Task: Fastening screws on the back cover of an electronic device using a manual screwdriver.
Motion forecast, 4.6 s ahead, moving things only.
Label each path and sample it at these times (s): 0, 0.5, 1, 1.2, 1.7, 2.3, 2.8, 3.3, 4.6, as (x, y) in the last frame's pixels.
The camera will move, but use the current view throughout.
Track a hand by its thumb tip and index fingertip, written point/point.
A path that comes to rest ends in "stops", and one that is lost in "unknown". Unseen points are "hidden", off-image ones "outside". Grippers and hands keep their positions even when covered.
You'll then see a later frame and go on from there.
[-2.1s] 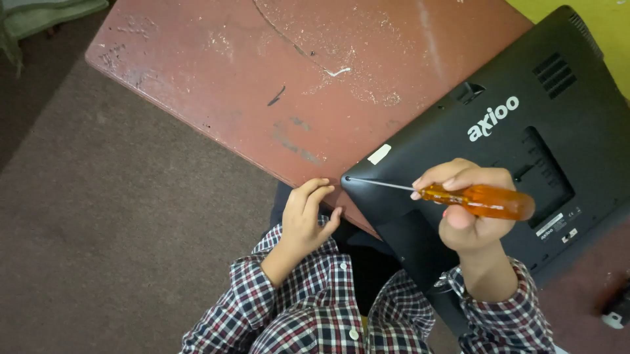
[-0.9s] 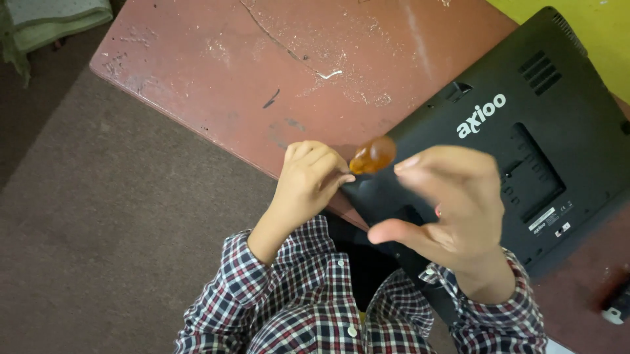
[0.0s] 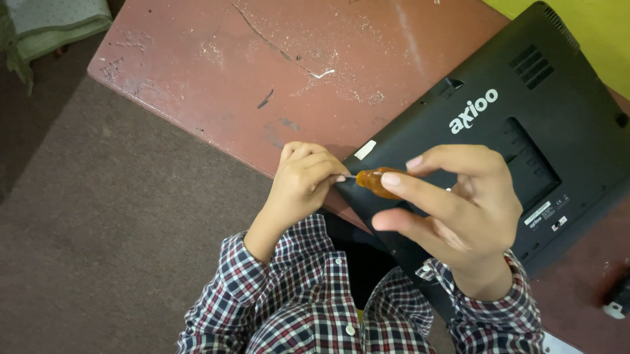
orange-handled screwdriver: (374, 181) (380, 181) (381, 164) (374, 167) (372, 184) (354, 204) (382, 170) (384, 177) (448, 110)
left hand: (333, 166)/(345, 178) (353, 173)/(342, 177) (346, 172)/(349, 175) (347, 174)/(341, 175) (337, 166)/(352, 178) (338, 178)/(332, 180) (342, 172)/(353, 172) (346, 175)/(354, 176) (324, 164)/(320, 159)
right hand: (376, 213)/(394, 176) (395, 215)/(401, 178) (431, 195)/(398, 149) (390, 197)/(396, 170) (415, 213)/(384, 172) (378, 235)/(367, 192) (409, 186)/(434, 137) (381, 196)/(403, 148) (489, 87)/(537, 44)

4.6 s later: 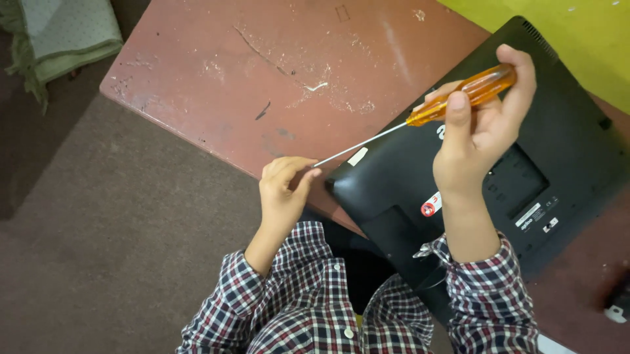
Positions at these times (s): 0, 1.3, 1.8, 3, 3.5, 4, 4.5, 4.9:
orange-handled screwdriver: (425, 114) (507, 77) (517, 321) (551, 205) (607, 215) (497, 210) (463, 189) (461, 173)
black Axioo all-in-one computer: (488, 179) (488, 179) (495, 195) (458, 144) (466, 138) (463, 134) stops
left hand: (318, 171)/(315, 166) (263, 78)/(262, 52) (443, 114)/(448, 83) (395, 191)/(376, 146) (385, 238)/(374, 203) (403, 286)/(409, 244) (396, 265)/(406, 250) (392, 266)/(404, 250)
right hand: (459, 92)/(499, 54) (561, 62)/(557, 69) (577, 301)/(550, 299) (608, 155)/(567, 167) outside (565, 224)/(569, 207) (465, 190)/(491, 179) (480, 175)/(483, 164)

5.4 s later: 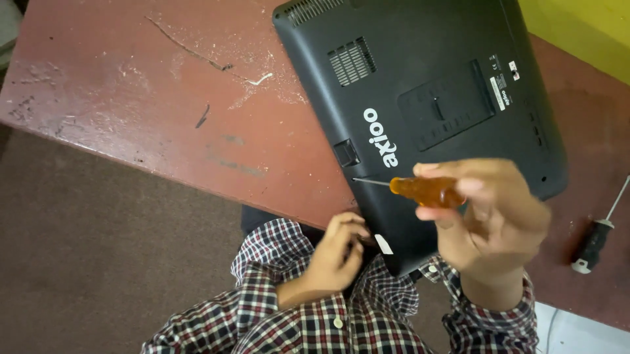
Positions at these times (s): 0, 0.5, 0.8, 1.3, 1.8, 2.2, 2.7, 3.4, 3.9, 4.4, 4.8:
orange-handled screwdriver: (413, 189) (402, 207) (409, 204) (406, 195) (422, 192) (412, 198) (428, 211) (426, 201) (418, 199) (404, 195) (385, 188)
left hand: (354, 246)/(366, 235) (360, 182)/(380, 195) (394, 204)/(370, 187) (388, 207)/(387, 180) (386, 189)/(398, 181) (388, 209)/(394, 178) (388, 202)/(399, 177) (381, 187)/(385, 191) (376, 184)/(377, 190) (375, 192)/(371, 187) (373, 204)/(370, 173)
right hand: (424, 200)/(463, 179) (417, 246)/(421, 226) (419, 228)/(423, 195) (420, 223)/(429, 189) (453, 221)/(448, 175) (426, 222)/(428, 189) (437, 227)/(450, 170) (410, 226)/(452, 163) (402, 214)/(431, 148) (400, 210)/(400, 180) (373, 190)/(375, 181)

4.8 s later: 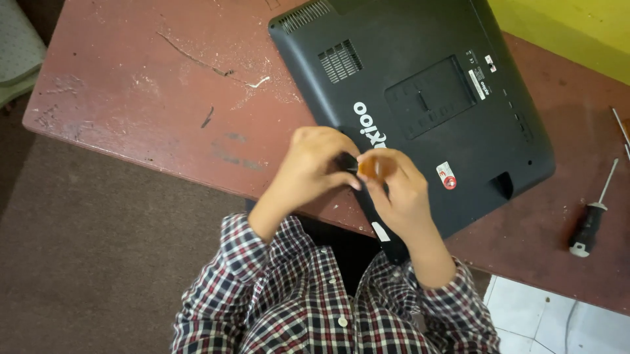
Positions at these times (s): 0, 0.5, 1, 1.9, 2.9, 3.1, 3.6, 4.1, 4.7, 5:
orange-handled screwdriver: (373, 168) (386, 107) (285, 154) (473, 139) (474, 134) (471, 136) (467, 135) (469, 142) (471, 152) (360, 65)
black Axioo all-in-one computer: (413, 108) (413, 108) (413, 108) (413, 108) (413, 108) (413, 108) (413, 108) (413, 108) (413, 108) (431, 121)
left hand: (365, 188)/(359, 158) (341, 150)/(357, 123) (328, 156)/(341, 135) (345, 178)/(347, 170) (215, 85)/(205, 88) (218, 82)/(211, 79) (218, 79)/(211, 78) (218, 68)/(217, 63) (218, 99)/(213, 91) (381, 243)/(368, 185)
right hand: (362, 171)/(364, 163) (341, 150)/(348, 144) (331, 173)/(336, 163) (381, 152)/(370, 162) (386, 151)/(375, 158) (383, 153)/(373, 159) (378, 153)/(370, 164) unknown

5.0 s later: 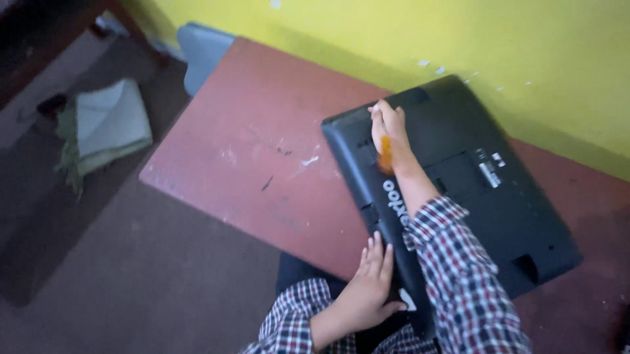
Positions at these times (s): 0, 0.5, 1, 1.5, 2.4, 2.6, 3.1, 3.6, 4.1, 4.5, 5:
orange-handled screwdriver: (385, 149) (380, 200) (380, 228) (367, 268) (334, 293) (345, 286) (351, 238) (355, 243) (322, 232) (301, 231) (315, 227)
black Axioo all-in-one computer: (445, 197) (452, 213) (452, 223) (437, 233) stops
left hand: (402, 306)/(390, 247) (423, 335)/(426, 300) (343, 272)/(354, 260) (325, 260)/(305, 230) (324, 292)/(337, 261) (312, 282)/(308, 238) (285, 249)/(295, 229) (289, 247)/(300, 229) (288, 250)/(301, 231) (290, 246)/(299, 228) (306, 229)/(311, 235)
right hand: (376, 108)/(374, 119) (369, 152)/(375, 161) (362, 180)/(363, 179) (339, 223)/(342, 213) (350, 298)/(343, 279) (366, 300)/(350, 274) (366, 246)/(383, 236) (366, 257)/(374, 252) (337, 260)/(330, 239) (327, 239)/(320, 249) (316, 251)/(315, 200)

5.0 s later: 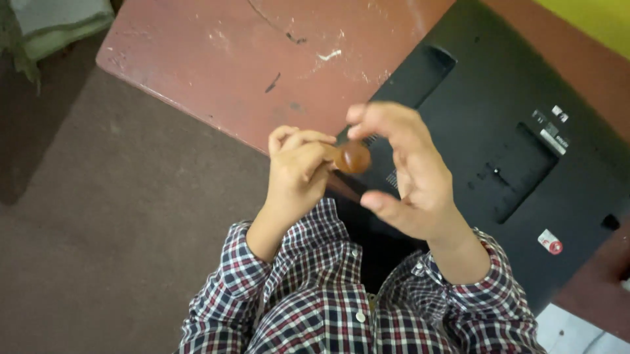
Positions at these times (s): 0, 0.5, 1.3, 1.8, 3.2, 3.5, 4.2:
orange-handled screwdriver: (349, 157) (338, 166) (365, 183) (366, 187) (365, 174) (346, 179) (362, 183)
left hand: (329, 157)/(336, 164) (314, 163)/(330, 164) (350, 167)/(354, 156) (342, 157)/(329, 165) (322, 160)/(346, 159) (335, 164)/(326, 166) (338, 166)/(326, 161)
right hand: (363, 195)/(367, 122) (353, 191)/(357, 130) (357, 208)/(367, 150) (349, 220)/(354, 158) (350, 182)/(369, 172) (351, 184)/(350, 137) (329, 167)/(330, 163)

